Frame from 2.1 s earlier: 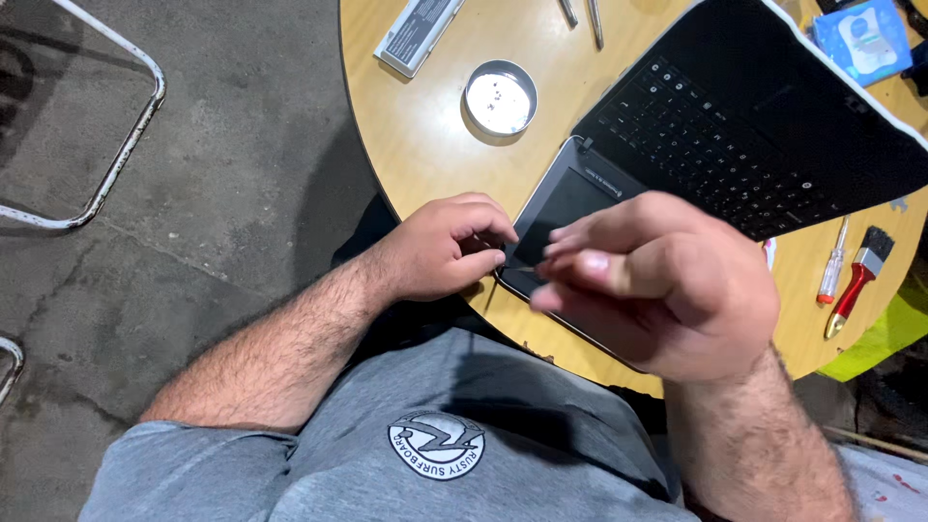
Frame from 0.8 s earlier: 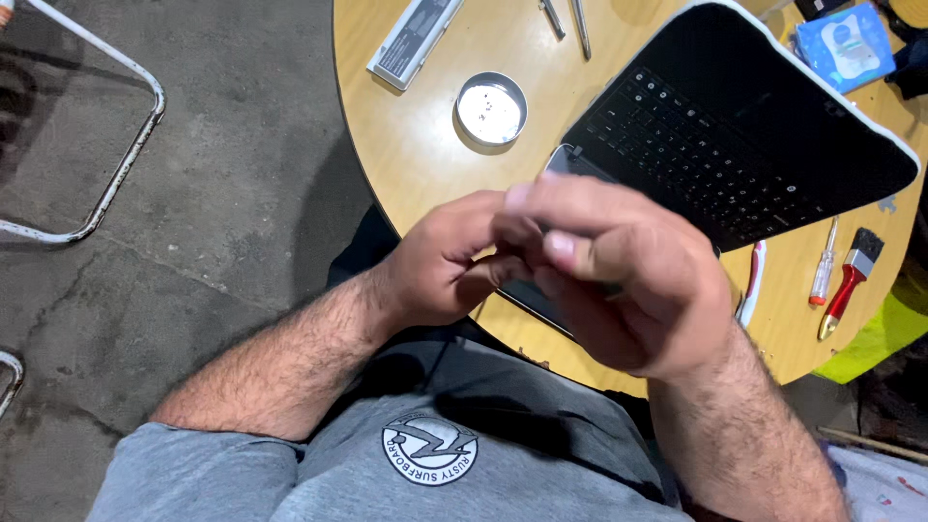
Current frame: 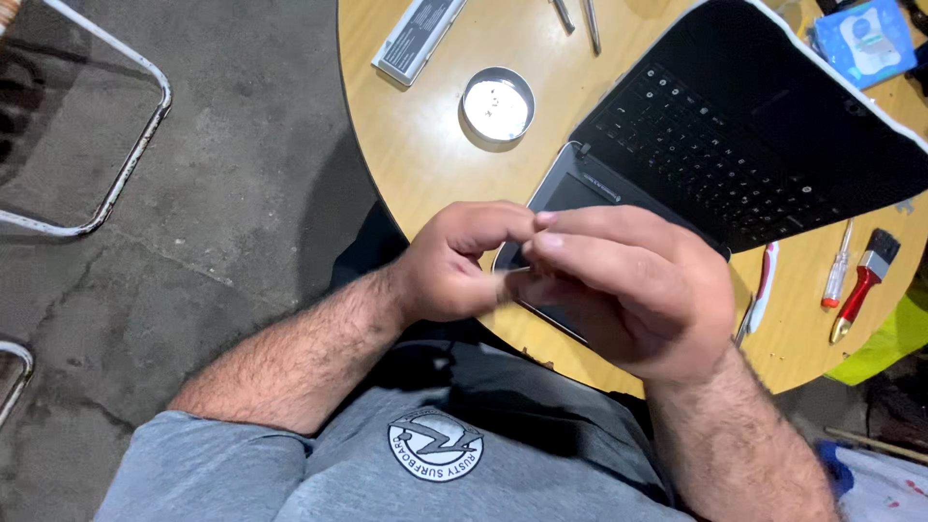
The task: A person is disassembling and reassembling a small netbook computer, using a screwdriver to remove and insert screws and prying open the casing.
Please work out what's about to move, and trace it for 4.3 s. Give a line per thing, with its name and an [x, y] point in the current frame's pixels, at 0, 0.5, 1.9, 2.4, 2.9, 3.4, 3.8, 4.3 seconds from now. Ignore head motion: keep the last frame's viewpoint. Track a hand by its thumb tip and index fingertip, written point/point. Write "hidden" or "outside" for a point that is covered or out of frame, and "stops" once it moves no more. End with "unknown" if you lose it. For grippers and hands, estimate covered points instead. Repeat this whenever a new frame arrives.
orange-handled screwdriver: [534, 257] [545, 257] [547, 250] [545, 263] [829, 402] outside outside outside
left hand: [550, 288]/[542, 270] [553, 293]/[545, 277] [555, 278]/[537, 261] [485, 289]/[500, 269] [514, 291]/[512, 269] [496, 296]/[493, 274] [504, 303]/[503, 277] [585, 330]/[596, 295]
right hand: [540, 284]/[540, 248] [536, 285]/[557, 248] [541, 275]/[585, 262] [563, 279]/[571, 260] [628, 314]/[595, 289] outside outside outside

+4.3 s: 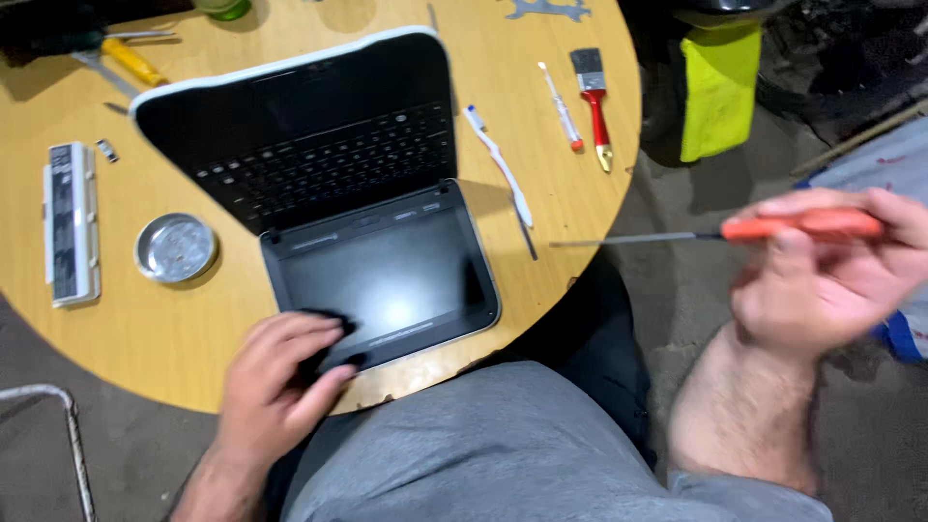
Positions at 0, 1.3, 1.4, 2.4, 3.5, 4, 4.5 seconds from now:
orange-handled screwdriver: [732, 232] [667, 269] [666, 274] [658, 292] [608, 304] [576, 300] [557, 298]
left hand: [354, 370]/[342, 335] [471, 301]/[457, 289] [473, 304]/[455, 294] [474, 312]/[448, 298] [485, 325]/[482, 299] [449, 292]/[463, 276] [459, 304]/[463, 304]
right hand: [787, 232]/[869, 204] [742, 273]/[832, 235] [738, 286]/[832, 245] [724, 312]/[816, 271] [658, 338]/[736, 295] [615, 323]/[660, 277] [588, 324]/[621, 275]

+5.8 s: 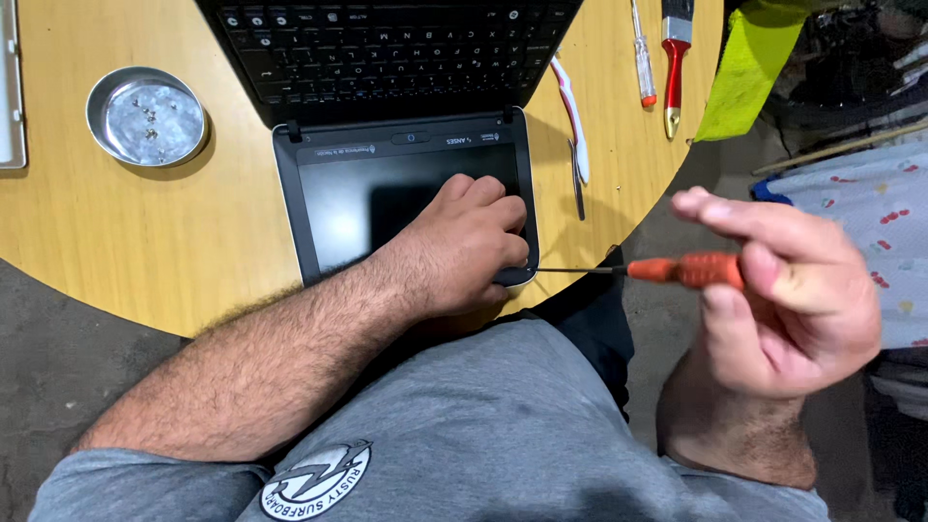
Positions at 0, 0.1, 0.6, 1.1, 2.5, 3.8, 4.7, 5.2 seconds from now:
left hand: [504, 297]/[507, 264] [507, 299]/[507, 264] [506, 293]/[509, 261] [505, 291]/[507, 260] [636, 289]/[637, 300] [630, 282]/[631, 284] [631, 301]/[628, 283] [617, 264]/[639, 243]
right hand: [724, 280]/[742, 257] [713, 309]/[738, 286] [704, 305]/[769, 256] [674, 320]/[745, 298] [685, 313]/[717, 290] [692, 309]/[720, 271] [644, 292]/[722, 298] [672, 291]/[710, 275]

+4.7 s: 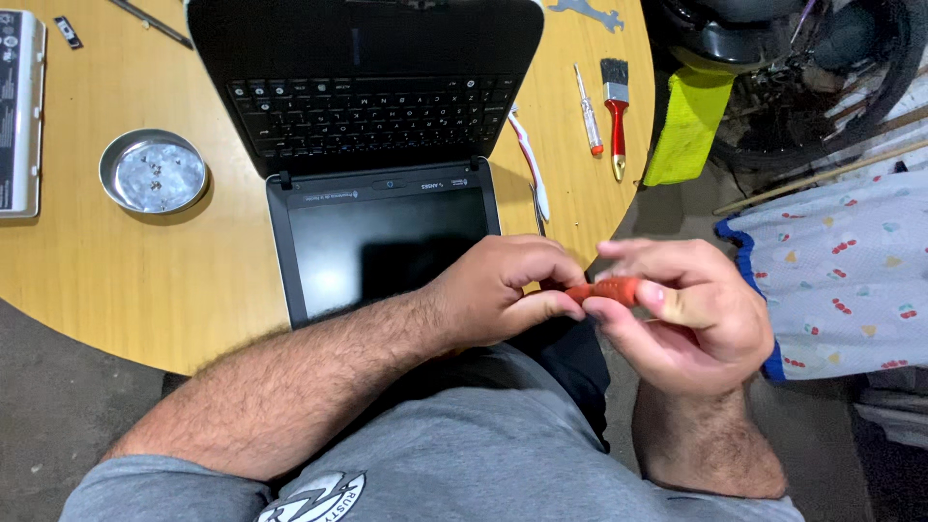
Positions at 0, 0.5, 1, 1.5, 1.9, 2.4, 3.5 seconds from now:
orange-handled screwdriver: [590, 291] [596, 286] [589, 282] [592, 303] [749, 269] [706, 233] [724, 270]
left hand: [582, 313]/[580, 299] [568, 282]/[586, 264] [489, 285]/[501, 276] [498, 301]/[504, 275] [508, 282]/[507, 285] [503, 284]/[511, 274] [537, 262]/[533, 264]
right hand: [590, 304]/[647, 301] [611, 300]/[633, 281] [603, 287]/[627, 269] [585, 304]/[615, 294] [793, 281]/[848, 284] [742, 233]/[787, 233] [804, 286]/[849, 265]

